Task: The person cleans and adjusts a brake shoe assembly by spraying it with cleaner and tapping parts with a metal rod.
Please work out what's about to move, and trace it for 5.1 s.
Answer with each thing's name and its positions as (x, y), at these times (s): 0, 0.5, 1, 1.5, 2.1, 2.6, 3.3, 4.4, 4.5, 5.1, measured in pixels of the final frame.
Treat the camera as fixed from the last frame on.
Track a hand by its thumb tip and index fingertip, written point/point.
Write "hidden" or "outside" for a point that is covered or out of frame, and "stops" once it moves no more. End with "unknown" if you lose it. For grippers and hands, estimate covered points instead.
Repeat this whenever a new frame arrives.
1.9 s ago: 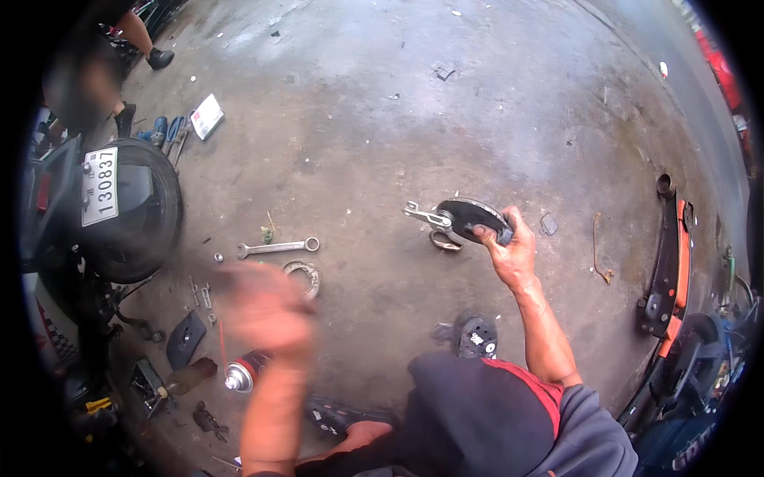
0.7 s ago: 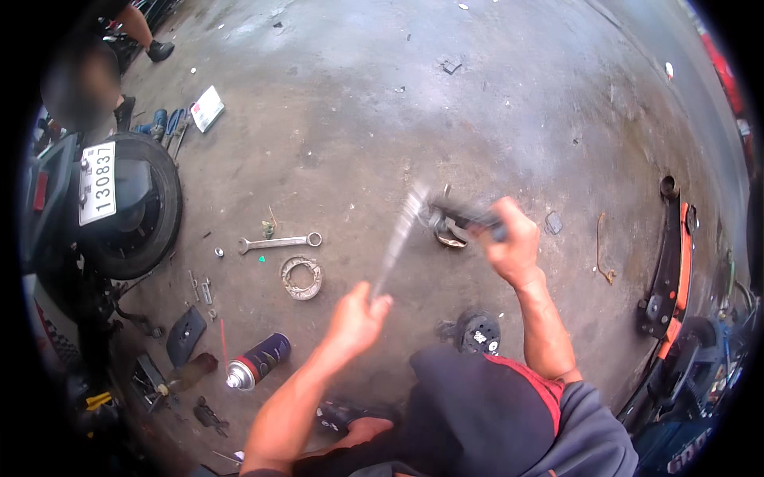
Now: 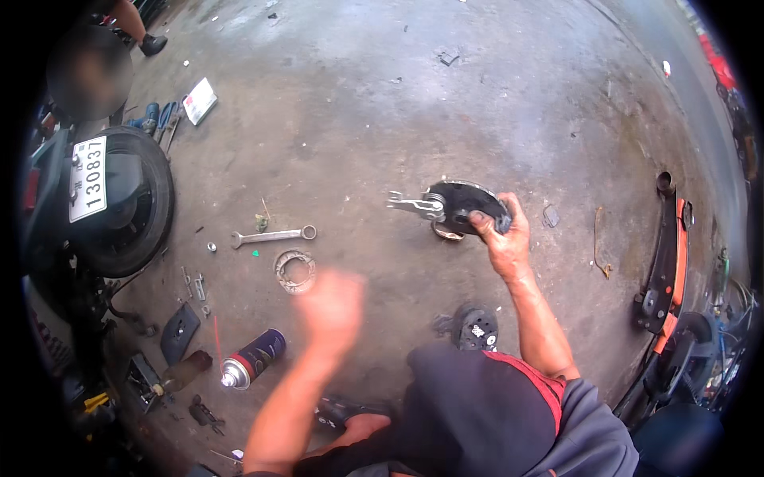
round drum brake backing plate with lever: (466, 206) (472, 217) (489, 216) (460, 217) (486, 207) (460, 211) (462, 208) (406, 300) (403, 303) (398, 292)
long metal rod: (368, 219) (344, 208) (185, 190) (405, 239) (158, 207) (390, 242) (400, 238) (405, 317) stops
left hand: (355, 276)/(335, 284) (343, 277)/(332, 276) (253, 221)/(256, 257) (366, 292)/(347, 293) (217, 225)/(236, 261) (343, 289)/(324, 291) (353, 286)/(346, 301) (384, 300)/(388, 253) (381, 299)/(385, 260) (246, 399)/(206, 363)
right hand: (471, 214)/(487, 211) (482, 218)/(494, 215) (493, 222)/(506, 218) (466, 224)/(483, 208) (492, 211)/(503, 207) (462, 220)/(479, 205) (472, 212)/(483, 199) (415, 288)/(398, 300) (404, 291)/(388, 304) (410, 310)/(406, 286)

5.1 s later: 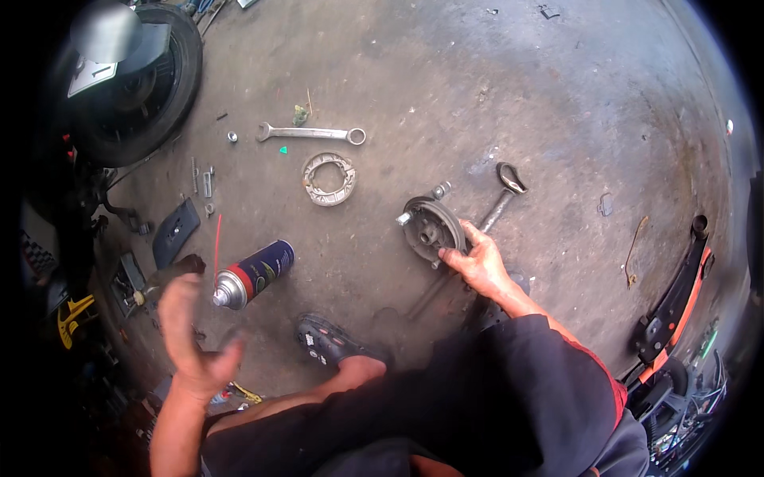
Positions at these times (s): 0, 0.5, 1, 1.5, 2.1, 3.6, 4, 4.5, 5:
round drum brake backing plate with lever: (433, 230) (433, 226) (436, 221) (428, 217) (424, 211) stops
blue aerosol can with red straw: (255, 273) (253, 267) (251, 301) (337, 287) (361, 237) hidden hidden (373, 230) (374, 231)
left hand: (236, 331)/(192, 285) (259, 280)/(209, 266) (224, 310)/(181, 206) (345, 242)/(327, 182) (369, 245)/(381, 198) unknown
right hand: (444, 254)/(443, 226) (444, 240)/(457, 216) (450, 229)/(454, 214) (445, 213)/(432, 230) (445, 210)/(427, 223) stops

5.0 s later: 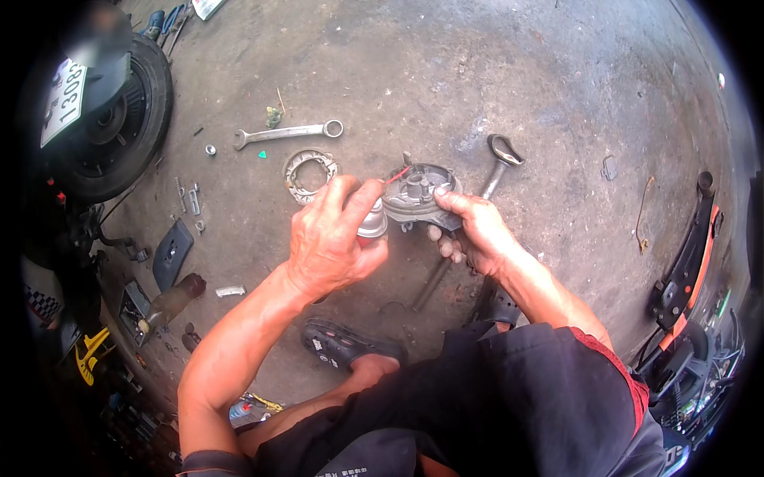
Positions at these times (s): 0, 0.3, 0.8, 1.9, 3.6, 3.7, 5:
round drum brake backing plate with lever: (420, 194) (424, 194) (416, 194) (448, 176) (454, 165) stops
blue aerosol can with red straw: (366, 224) (371, 226) (249, 265) (327, 266) (373, 222) (373, 221) (381, 221)
left hand: (370, 234)/(374, 185) (372, 235)/(380, 186) (248, 253)/(217, 166) (307, 217)/(299, 165) (387, 226)/(385, 178) (387, 226)/(385, 178) (395, 225)/(393, 180)
right hand: (441, 192)/(424, 209) (443, 190)/(429, 211) (447, 187)/(436, 209) (449, 155)/(473, 153) (466, 142)/(466, 147) (465, 141)/(465, 147) (470, 141)/(472, 146)

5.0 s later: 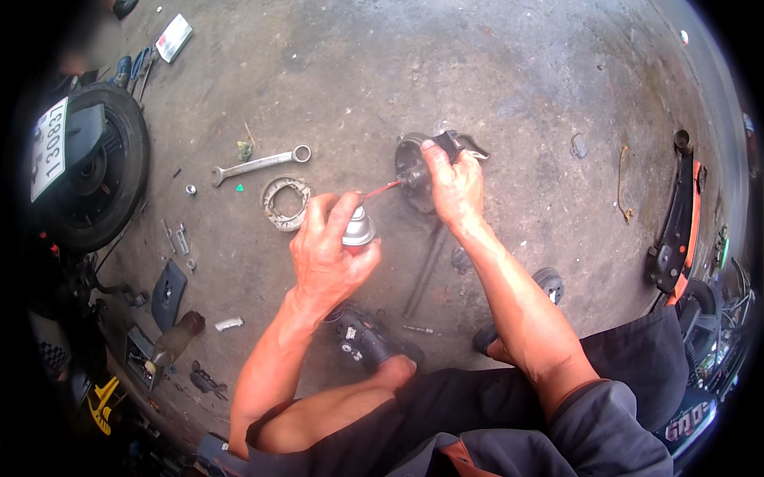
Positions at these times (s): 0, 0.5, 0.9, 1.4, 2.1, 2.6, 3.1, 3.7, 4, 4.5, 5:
round drum brake backing plate with lever: (421, 171) (419, 171) (419, 171) (419, 171) (418, 170) (418, 170) (418, 171) (434, 169) (456, 175) (469, 203) (478, 169)
blue aerosol can with red straw: (352, 237) (349, 238) (350, 239) (350, 240) (350, 239) (350, 239) (350, 239) (198, 276) (214, 290) (210, 305) (207, 328)
left hand: (367, 239)/(357, 196) (365, 239)/(356, 196) (366, 241)/(354, 197) (365, 243)/(357, 199) (365, 241)/(356, 199) (365, 240)/(357, 198) (363, 242)/(356, 197) (184, 266)/(146, 274) (206, 287)/(168, 298) (207, 312)/(174, 320) (205, 338)/(175, 347)
right hand: (428, 146)/(434, 150) (426, 145)/(429, 158) (427, 146)/(430, 151) (426, 145)/(430, 150) (427, 144)/(433, 150) (427, 145)/(429, 149) (427, 145)/(429, 150) (447, 142)/(464, 120) (469, 160)/(483, 141) (479, 206)/(476, 201) (497, 171)/(492, 175)

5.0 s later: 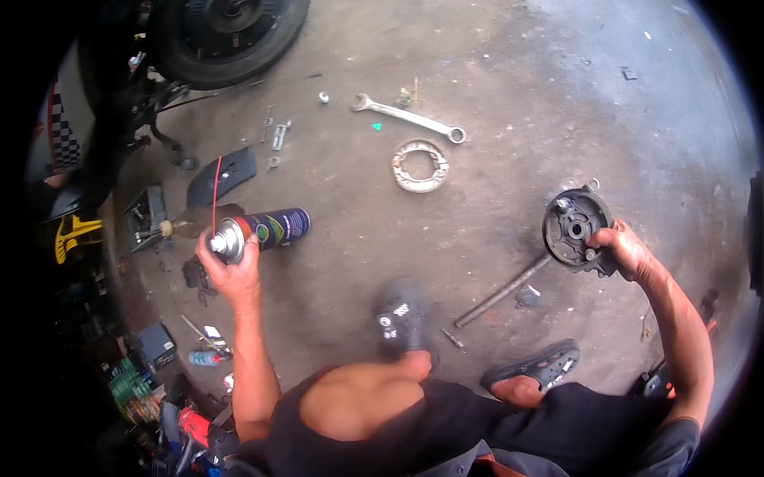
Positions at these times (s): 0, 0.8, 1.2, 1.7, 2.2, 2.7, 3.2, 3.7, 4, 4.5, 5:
round drum brake backing plate with lever: (578, 229) (581, 249) (594, 238) (571, 183) (571, 194) (583, 208) (577, 193) (530, 199) (513, 197) (512, 193) (523, 195)
long metal rod: (513, 286) (508, 268) (509, 237) outside (501, 173) (635, 89) (127, 212) (484, 180) (481, 174) (494, 149) (507, 52)
blue aerosol can with red straw: (260, 231) (280, 228) stops
left hand: (249, 239)/(210, 229) (448, 320)/(450, 294) (437, 287)/(427, 274) (512, 234)/(507, 209) (431, 225)/(421, 215) (490, 202)/(486, 196) (461, 204)/(450, 192) (430, 250)/(424, 244) (423, 241)/(415, 233) (431, 221)/(423, 206) (457, 177)/(448, 175)
right hand: (592, 237)/(584, 238) (594, 267)/(594, 259) (600, 251)/(603, 250) (589, 206)/(590, 204) (589, 212)/(590, 211) (596, 223)/(599, 223) (592, 208)/(603, 205) (542, 215)/(551, 206) (523, 220)/(532, 201) (527, 217)/(526, 219) (538, 213)/(541, 216)

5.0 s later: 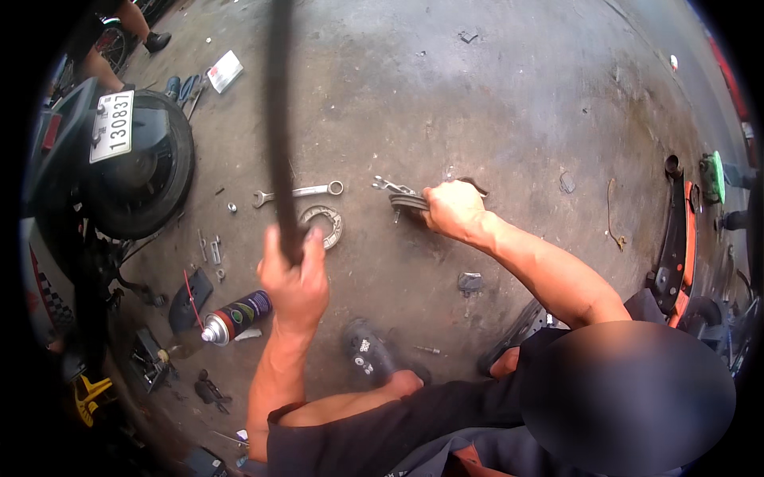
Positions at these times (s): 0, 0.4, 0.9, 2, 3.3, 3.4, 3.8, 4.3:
round drum brake backing plate with lever: (411, 203) (407, 201) (394, 212) (399, 223) (419, 224) (432, 224) (435, 215) (420, 254)
long metal rod: (279, 131) (239, 141) (348, 227) (314, 274) (350, 181) (245, 193) (350, 193) (300, 155)
left hand: (317, 232)/(310, 234) (313, 229)/(299, 224) (323, 288)/(315, 282) (326, 275)/(319, 272) (332, 278)/(330, 276) (322, 262)/(320, 260) (346, 279)/(339, 273) (343, 258)/(327, 230)
right hand: (432, 210)/(438, 210) (428, 213)/(433, 208) (412, 214)/(415, 212) (420, 227)/(421, 221) (439, 231)/(441, 224) (451, 232)/(455, 224) (445, 211)/(453, 200) (420, 249)/(416, 272)

